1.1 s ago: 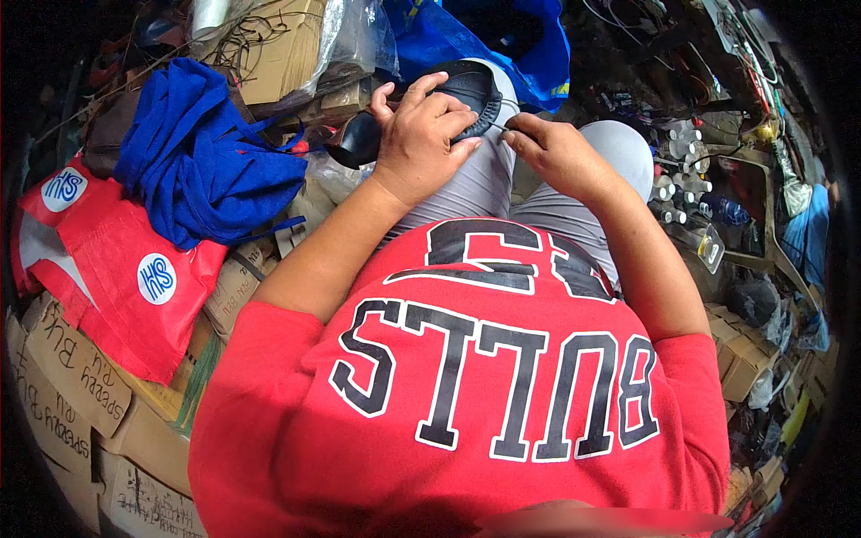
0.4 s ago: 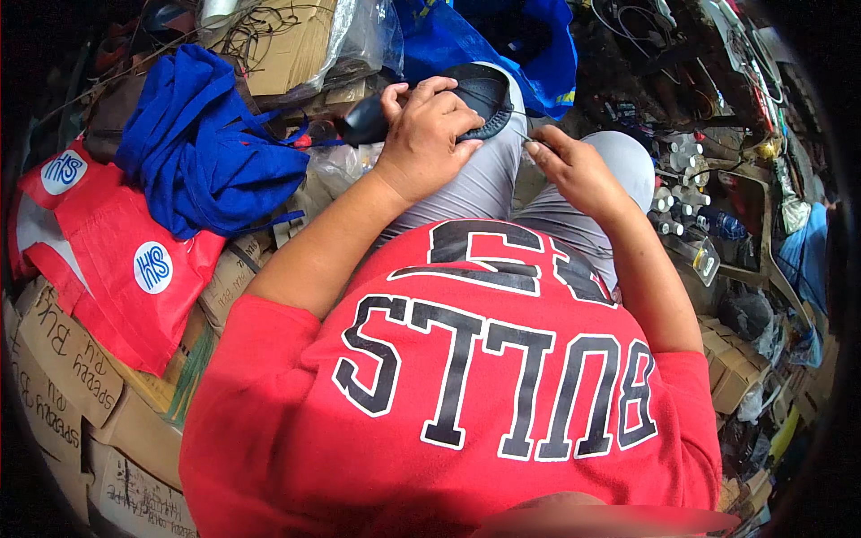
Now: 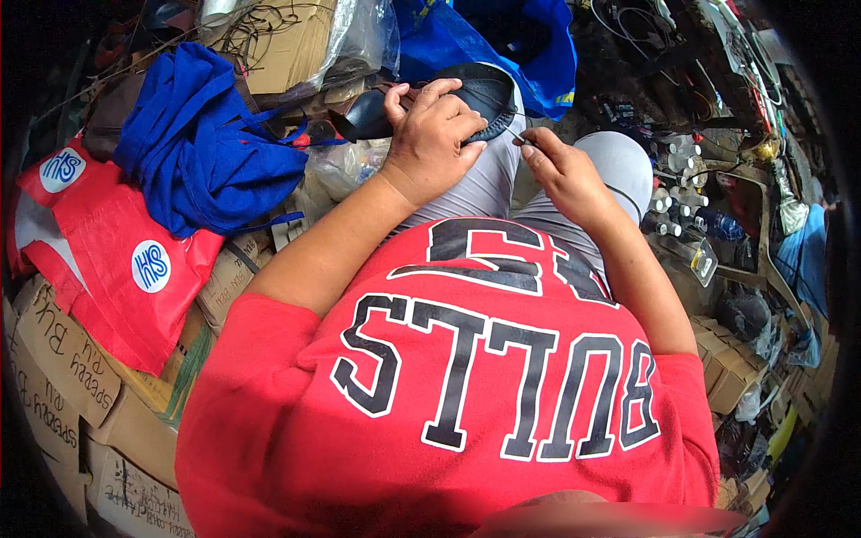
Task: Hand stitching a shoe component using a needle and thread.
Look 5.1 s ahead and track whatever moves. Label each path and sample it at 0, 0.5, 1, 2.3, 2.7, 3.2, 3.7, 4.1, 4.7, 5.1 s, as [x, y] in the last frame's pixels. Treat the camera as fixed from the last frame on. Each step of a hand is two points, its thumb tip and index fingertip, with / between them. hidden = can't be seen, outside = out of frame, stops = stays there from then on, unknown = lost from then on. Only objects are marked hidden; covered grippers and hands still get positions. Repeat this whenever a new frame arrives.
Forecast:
navy and brown leather shoe upper: [451, 105] [450, 106] [433, 100] [465, 124] [462, 123] [461, 120] [461, 98] [480, 95] [466, 97] [465, 96]
dark-handled stitching awl: [527, 141] [517, 140] [503, 136] [547, 105] [544, 102] [549, 114] [559, 122] [557, 124] [568, 126] [571, 126]
black stitching thread: [622, 196] [622, 196] hidden [521, 138] [517, 138] [499, 107] [514, 71] [517, 75] [529, 106] [529, 105]
left hand: [479, 146]/[484, 128] [482, 147]/[486, 129] [479, 151]/[485, 140] [500, 96]/[499, 90] [488, 84]/[495, 77] [438, 164]/[475, 107] [352, 43]/[354, 13] [479, 144]/[494, 100] [451, 134]/[461, 105] [455, 135]/[457, 104]
right hand: [524, 152]/[524, 145] [517, 148]/[523, 146] [508, 151]/[517, 152] [528, 114]/[521, 110] [525, 115]/[520, 110] [532, 104]/[525, 108] [538, 112]/[536, 114] [536, 115]/[532, 118] [552, 112]/[545, 110] [555, 112]/[550, 112]

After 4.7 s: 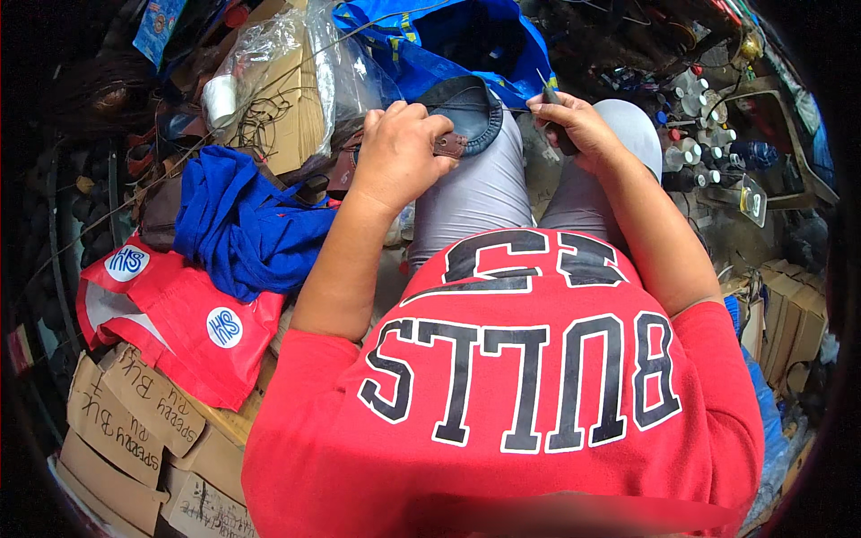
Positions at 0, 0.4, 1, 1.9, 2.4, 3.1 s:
dark-handled stitching awl: [556, 113] [558, 111] [560, 121] [541, 101] [550, 122] [604, 109]
black stitching thread: [511, 109] [511, 108] [503, 100] [489, 89] [486, 90] [559, 146]
left hand: [447, 161]/[445, 132] [451, 161]/[442, 133] [448, 152]/[447, 129] [457, 140]/[462, 134] [450, 150]/[460, 120] [477, 162]/[467, 146]
right hand: [534, 106]/[530, 106] [536, 105]/[534, 106] [541, 100]/[536, 101] [516, 104]/[521, 109] [527, 100]/[525, 113] [607, 92]/[575, 87]

